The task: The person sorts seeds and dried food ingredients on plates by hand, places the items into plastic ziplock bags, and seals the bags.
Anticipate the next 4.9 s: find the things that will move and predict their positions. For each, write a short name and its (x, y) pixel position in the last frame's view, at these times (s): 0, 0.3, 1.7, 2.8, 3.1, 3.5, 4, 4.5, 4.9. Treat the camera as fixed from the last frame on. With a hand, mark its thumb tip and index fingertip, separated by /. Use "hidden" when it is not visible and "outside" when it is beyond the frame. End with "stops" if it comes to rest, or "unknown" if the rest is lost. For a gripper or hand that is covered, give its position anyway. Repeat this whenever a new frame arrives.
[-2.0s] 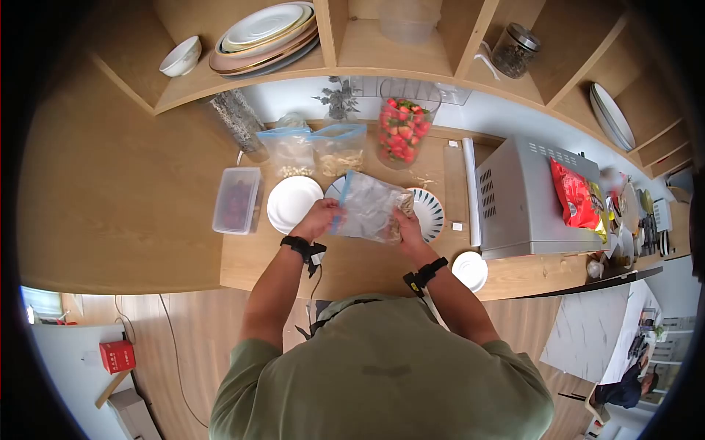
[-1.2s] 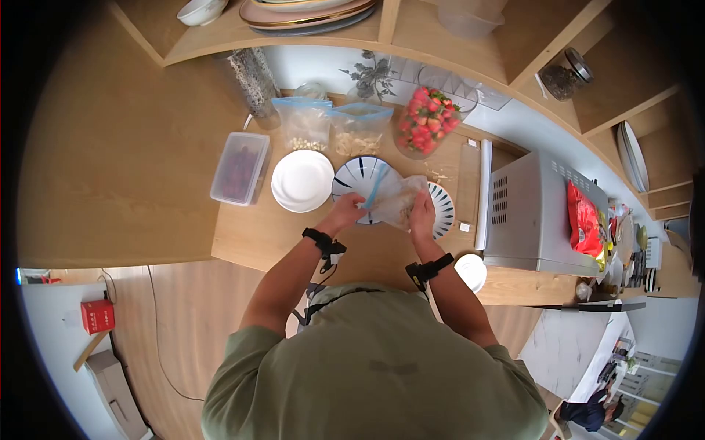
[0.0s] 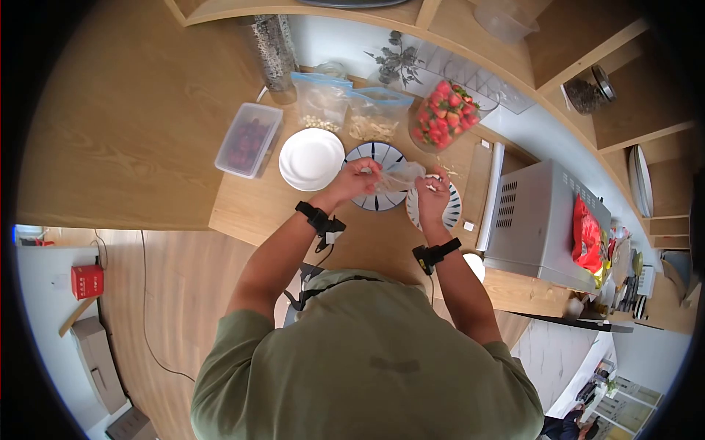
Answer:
clear ziplock bag with blue seal: (397, 179) (391, 178) (389, 171) (392, 174) (387, 172) (390, 172) (390, 176) (388, 181) (390, 197)
left hand: (379, 176)/(378, 176) (373, 169)/(373, 168) (361, 156)/(365, 145) (358, 158)/(359, 152) (351, 151)/(351, 150) (352, 151)/(351, 149) (353, 152)/(353, 154) (354, 199)/(345, 199) (351, 227)/(347, 226)
right hand: (421, 176)/(422, 182) (417, 171)/(417, 178) (420, 173)/(418, 164) (428, 166)/(429, 155) (414, 174)/(419, 160) (422, 166)/(421, 161) (423, 169)/(420, 167) (435, 189)/(428, 190) (434, 187)/(419, 182)

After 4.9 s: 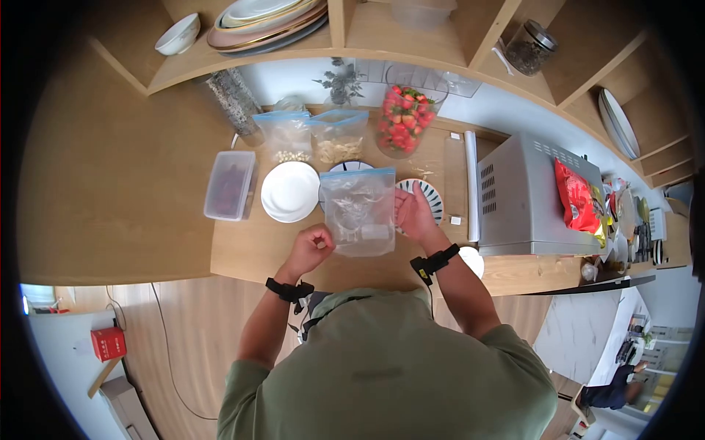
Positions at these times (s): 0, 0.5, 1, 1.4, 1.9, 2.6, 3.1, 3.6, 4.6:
clear ziplock bag with blue seal: (360, 210) (414, 158) (428, 152) stops
clear ziplock bag with blue seal: (338, 136) (338, 136) (338, 136) (338, 136) (337, 134) (382, 225) (426, 232) (439, 220) (436, 217)
left hand: (332, 247)/(328, 246) (309, 246)/(305, 247) (293, 248)/(291, 251) (294, 248)/(292, 250) (292, 240)/(291, 243) (382, 230)/(386, 194) (427, 226)/(426, 221) (433, 209)/(430, 204) (406, 224)/(403, 217)
right hand: (401, 191)/(387, 190) (438, 156)/(437, 152) (457, 172)/(466, 165) (350, 134)/(350, 117) (347, 132)/(349, 128) (395, 229)/(397, 222) (457, 229)/(471, 217) (454, 230)/(452, 220) (463, 220)/(463, 221)

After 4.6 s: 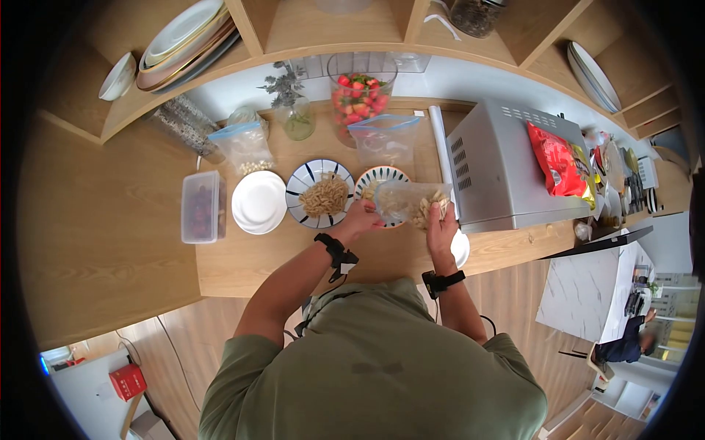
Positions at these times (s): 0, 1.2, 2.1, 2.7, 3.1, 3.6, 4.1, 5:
clear ziplock bag with blue seal: (409, 202) (400, 193) (401, 189) (409, 189) (415, 185) (400, 179) (386, 200) (350, 224)
left hand: (379, 215)/(375, 208) (369, 206)/(372, 201) (369, 208)/(372, 204) (371, 206)/(374, 201) (381, 210)/(382, 205) (365, 202)/(366, 202) (343, 204)/(345, 202) (320, 209)/(325, 195)
right hand: (434, 204)/(435, 203) (429, 186)/(425, 185) (425, 176)/(428, 172) (439, 182)/(443, 180) (460, 187)/(449, 185) (428, 208)/(423, 203) (433, 200)/(427, 194) (384, 214)/(379, 197)

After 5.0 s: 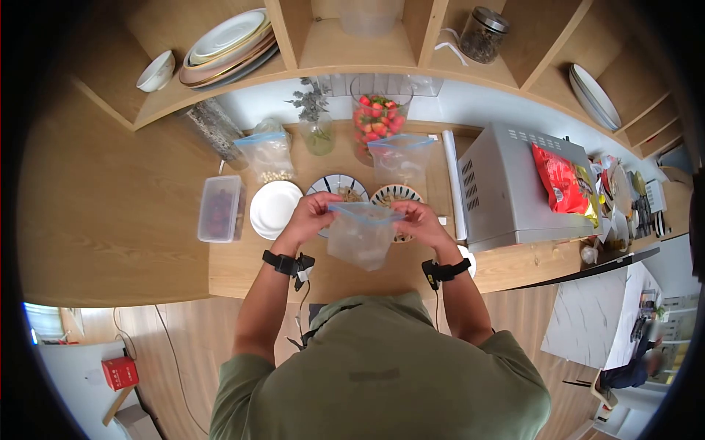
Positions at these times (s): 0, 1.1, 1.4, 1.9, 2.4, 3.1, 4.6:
clear ziplock bag with blue seal: (362, 233) (335, 176) (321, 147) (327, 147) (339, 143) stops
clear ziplock bag with blue seal: (267, 156) (267, 156) (267, 156) (267, 156) (264, 158) (259, 214) (294, 208)
left hand: (336, 216)/(341, 203) (274, 194)/(276, 198) (259, 240)/(259, 247) (262, 268)/(263, 271) (261, 268)/(263, 272) (237, 214)/(227, 200) (270, 219)/(273, 219)
right hand: (395, 224)/(391, 209) (361, 155)/(361, 155) (340, 137)/(339, 132) (338, 146)/(343, 128) (271, 144)/(276, 143) (256, 191)/(257, 192) (316, 194)/(315, 195)

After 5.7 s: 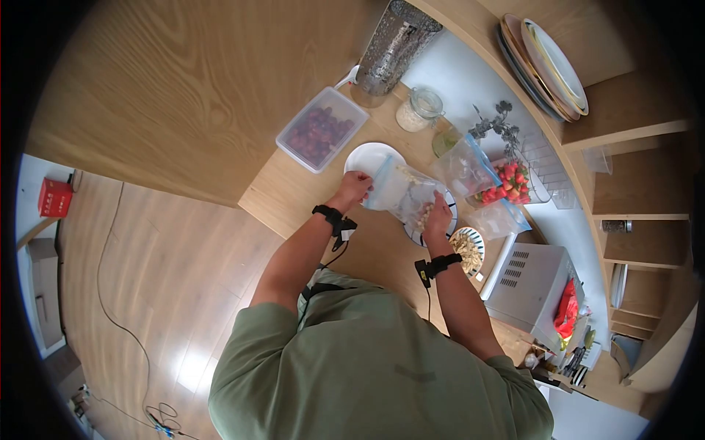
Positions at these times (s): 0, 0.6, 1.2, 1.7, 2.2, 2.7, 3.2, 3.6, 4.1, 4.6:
clear ziplock bag with blue seal: (402, 190) (406, 191) (407, 190) (408, 188) (415, 191) (406, 203) (414, 198) (418, 195) (415, 189) (417, 185)
left hand: (372, 180)/(373, 184) (371, 181)/(372, 183) (373, 184)/(373, 186) (373, 184)/(372, 185) (348, 203)/(339, 196) (350, 242)/(341, 229) (338, 208)/(327, 202) (337, 203)/(330, 200) (342, 204)/(334, 199) (343, 203)/(333, 200)
right hand: (439, 194)/(433, 192) (445, 191)/(436, 188) (445, 184)/(438, 184) (445, 185)/(435, 185) (447, 187)/(437, 187) (443, 201)/(433, 199) (451, 204)/(441, 200) (452, 197)/(440, 194) (443, 183)/(436, 189) (449, 180)/(440, 184)

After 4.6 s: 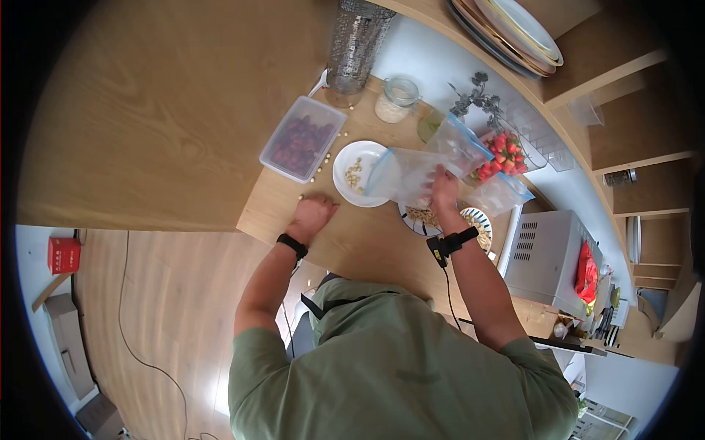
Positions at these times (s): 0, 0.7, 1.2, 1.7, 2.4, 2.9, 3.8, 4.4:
clear ziplock bag with blue seal: (405, 176) (402, 174) (401, 175) (400, 169) (405, 174) (408, 170) (404, 162) (409, 164)
left hand: (337, 208)/(328, 207) (329, 195)/(318, 205) (365, 169)/(355, 180) (361, 170)/(354, 174) (374, 184)/(376, 167) stops
right hand: (438, 164)/(431, 169) (432, 162)/(423, 170) (431, 165)/(424, 164) (424, 154)/(421, 161) (437, 171)/(429, 168) (428, 167)/(421, 177) stops

